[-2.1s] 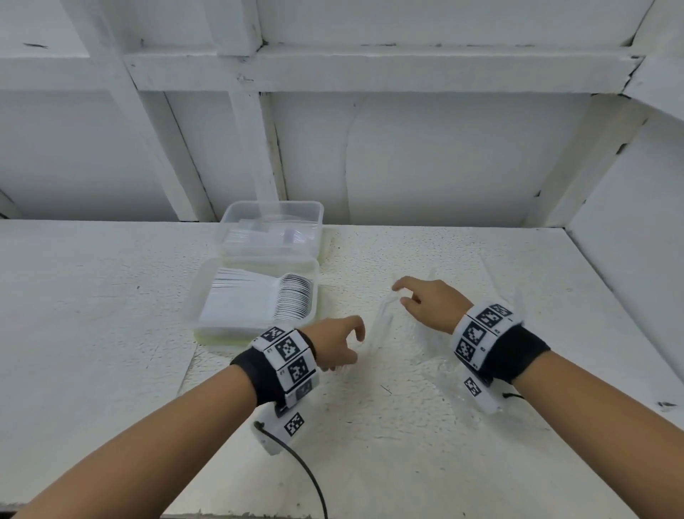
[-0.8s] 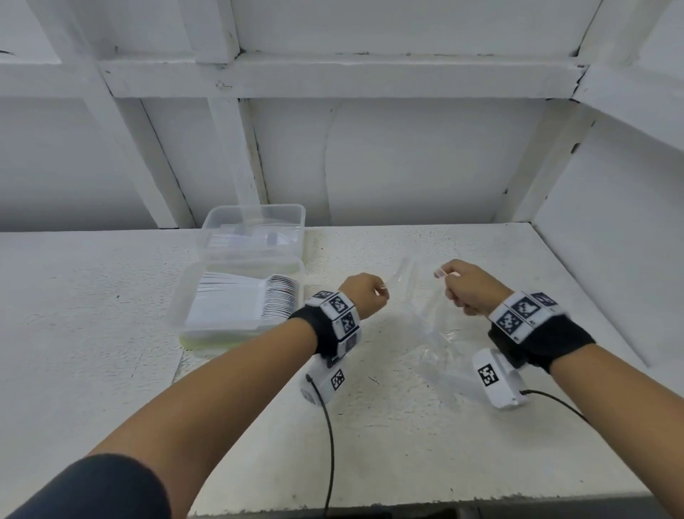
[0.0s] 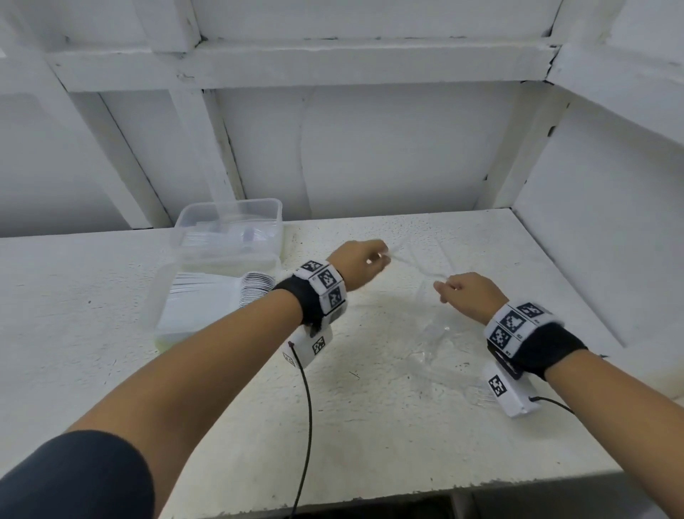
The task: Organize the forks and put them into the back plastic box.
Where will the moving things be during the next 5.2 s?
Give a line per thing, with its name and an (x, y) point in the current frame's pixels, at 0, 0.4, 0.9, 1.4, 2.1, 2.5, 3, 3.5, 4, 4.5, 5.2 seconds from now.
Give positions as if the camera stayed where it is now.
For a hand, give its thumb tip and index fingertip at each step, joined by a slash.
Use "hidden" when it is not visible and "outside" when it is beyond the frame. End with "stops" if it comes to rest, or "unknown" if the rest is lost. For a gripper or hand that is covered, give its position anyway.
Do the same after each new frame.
bunch of clear plastic forks: (404, 260) (345, 250) (354, 258) (352, 255) (405, 316) (389, 315) (360, 253) (326, 244) (299, 250) (268, 257) (280, 291)
few clear plastic forks: hidden hidden (447, 216) (390, 281) (474, 295) (450, 294) (420, 308) (414, 207) (393, 226) (311, 278) (319, 220)
left hand: (387, 252)/(384, 254) (354, 253)/(353, 261) (370, 260)/(366, 267) (364, 270)/(357, 273) (390, 320)/(411, 309) (393, 323)/(389, 315) (358, 260)/(345, 275) (344, 257)/(334, 264) (314, 269)/(309, 277) (277, 256)/(277, 283) (287, 267)/(306, 274)
right hand: (434, 285)/(446, 301) (396, 314)/(407, 313) (432, 227)/(432, 219) (400, 286)/(392, 264) (468, 299)/(470, 311) (447, 299)/(440, 305) (410, 325)/(421, 318) (405, 217)/(408, 229) (375, 240)/(368, 244) (314, 285)/(307, 280) (300, 242)/(299, 242)

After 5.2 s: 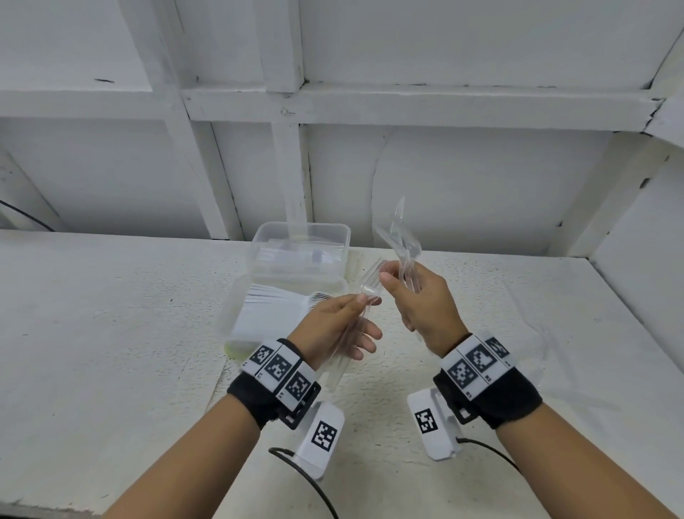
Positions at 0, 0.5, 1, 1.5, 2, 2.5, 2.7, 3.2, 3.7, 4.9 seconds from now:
bunch of clear plastic forks: (356, 316) (364, 320) (368, 320) (360, 303) (373, 301) (367, 299) (365, 297) (360, 301) (371, 302) (366, 297)
few clear plastic forks: (404, 251) (424, 245) (411, 254) (413, 261) (392, 275) (376, 280) (375, 283) (407, 269) (402, 275) (400, 288)
left hand: (367, 293)/(382, 302) (364, 294)/(377, 299) (373, 300)/(397, 319) (369, 296)/(376, 301) (378, 289)/(384, 295) (371, 292)/(377, 300) (373, 300)/(378, 303) (373, 294)/(374, 300) (382, 293)/(377, 303) (377, 297)/(390, 302)
right hand: (382, 271)/(382, 271) (399, 263)/(401, 266) (388, 272)/(388, 266) (405, 269)/(397, 279) (383, 289)/(385, 295) (374, 293)/(377, 304) (376, 294)/(376, 298) (398, 284)/(403, 276) (396, 290)/(394, 277) (388, 293)/(373, 285)

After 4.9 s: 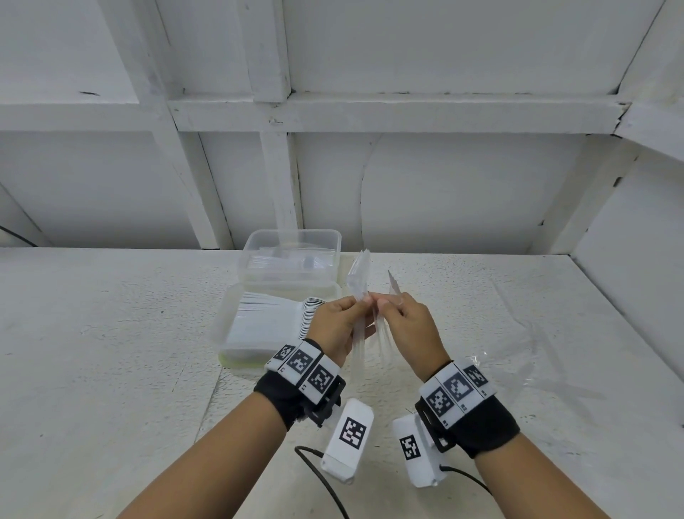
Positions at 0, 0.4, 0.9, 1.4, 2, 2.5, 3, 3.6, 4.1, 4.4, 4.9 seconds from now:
bunch of clear plastic forks: (359, 300) (358, 308) (351, 298) (358, 304) (357, 317) (348, 304) (326, 298) (330, 294) (337, 303) (338, 301) (327, 280)
left hand: (371, 299)/(383, 304) (359, 300)/(369, 310) (357, 293)/(365, 300) (358, 288)/(359, 300) (372, 313)/(373, 322) (341, 311)/(337, 331) (328, 298)/(322, 313) (320, 286)/(319, 307) (329, 302)/(328, 320) (331, 304)/(319, 319) (312, 275)/(301, 291)
right hand: (381, 294)/(366, 288) (378, 296)/(358, 304) (392, 273)/(380, 273) (368, 292)/(359, 284) (361, 277)/(367, 284) (349, 278)/(351, 273) (327, 296)/(326, 288) (337, 269)/(327, 274) (348, 288)/(337, 272) (347, 287)/(341, 279) (337, 270)/(327, 264)

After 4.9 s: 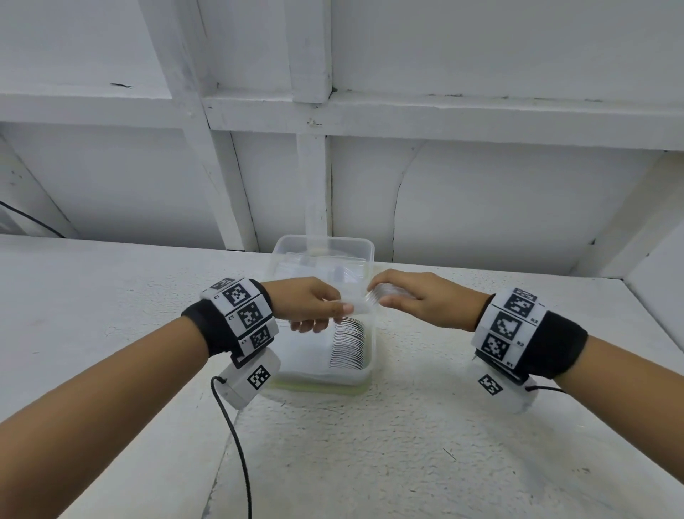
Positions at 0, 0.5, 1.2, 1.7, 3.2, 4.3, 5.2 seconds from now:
bunch of clear plastic forks: (361, 300) (312, 254) (310, 265) stops
bunch of clear plastic forks: hidden hidden hidden hidden hidden (436, 363) (528, 414)
left hand: (350, 299)/(337, 316) (270, 258)/(264, 259) (271, 269)/(271, 264) (271, 269)/(271, 264) (543, 477)/(546, 428) (423, 375)/(430, 379) (503, 426)/(500, 424)
right hand: (378, 296)/(366, 286) (342, 245)/(342, 241) (336, 257)/(340, 258) (335, 262)/(326, 263) (574, 399)/(563, 368) (493, 374)/(487, 373) (565, 360)/(566, 374)

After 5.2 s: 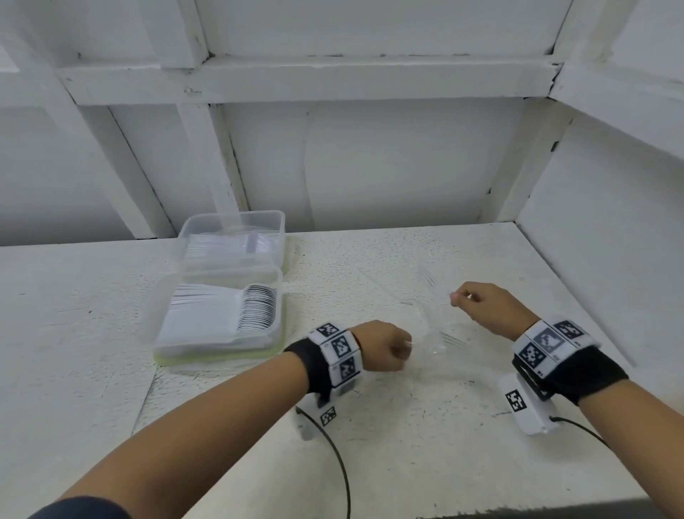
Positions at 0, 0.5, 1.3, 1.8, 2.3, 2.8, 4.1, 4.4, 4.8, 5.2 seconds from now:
bunch of clear plastic forks: (417, 342) (334, 304) (393, 311) (392, 313) (333, 274) (366, 251) (317, 277) (302, 290) (310, 307) (296, 309)
few clear plastic forks: (444, 291) (412, 334) (471, 235) (480, 289) (447, 341) (460, 277) (368, 238) (345, 245) (338, 255) (357, 244)
left hand: (397, 357)/(395, 356) (320, 334)/(332, 334) (394, 327)/(382, 332) (398, 331)/(386, 328) (339, 287)/(339, 298) (380, 268)/(374, 263) (340, 278)/(339, 293) (306, 281)/(317, 289) (302, 273)/(324, 290) (292, 283)/(304, 297)
right hand: (449, 292)/(453, 304) (410, 345)/(397, 337) (460, 247)/(455, 256) (467, 293)/(467, 302) (459, 350)/(452, 345) (456, 299)/(455, 312) (354, 258)/(356, 262) (329, 270)/(332, 271) (323, 278)/(328, 284) (345, 260)/(345, 267)

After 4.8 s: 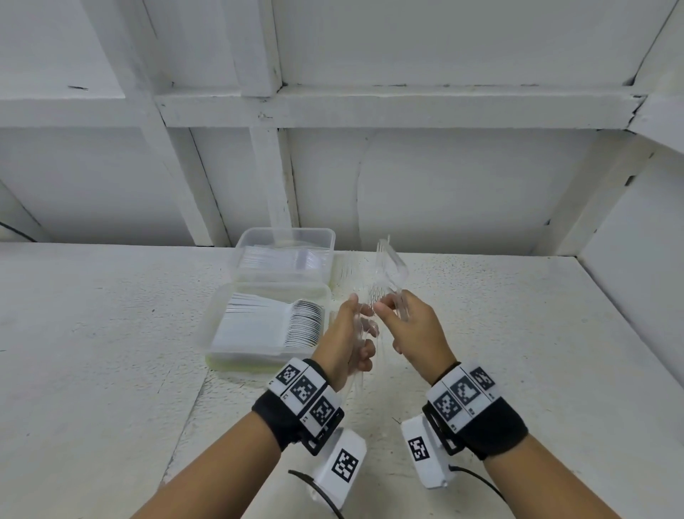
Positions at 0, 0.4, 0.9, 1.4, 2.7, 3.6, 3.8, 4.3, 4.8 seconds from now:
bunch of clear plastic forks: (360, 330) (347, 330) (354, 324) (368, 355) (362, 360) (357, 346) (356, 347) stops
few clear plastic forks: (392, 280) (414, 271) (395, 281) (378, 283) (391, 280) (371, 302) (371, 301) (385, 300) (393, 296)
left hand: (355, 295)/(375, 315) (344, 304)/(356, 319) (363, 324)/(372, 326) (359, 326)/(364, 335) (371, 337)/(386, 348) (365, 333)/(374, 332) (365, 335)/(373, 337) stops
right hand: (376, 302)/(381, 309) (400, 287)/(399, 294) (380, 300)/(375, 303) (370, 304)/(367, 311) (375, 290)/(376, 276) (367, 322)/(356, 319) (368, 321)/(353, 323) (369, 323)/(358, 318) (397, 308)/(379, 310)

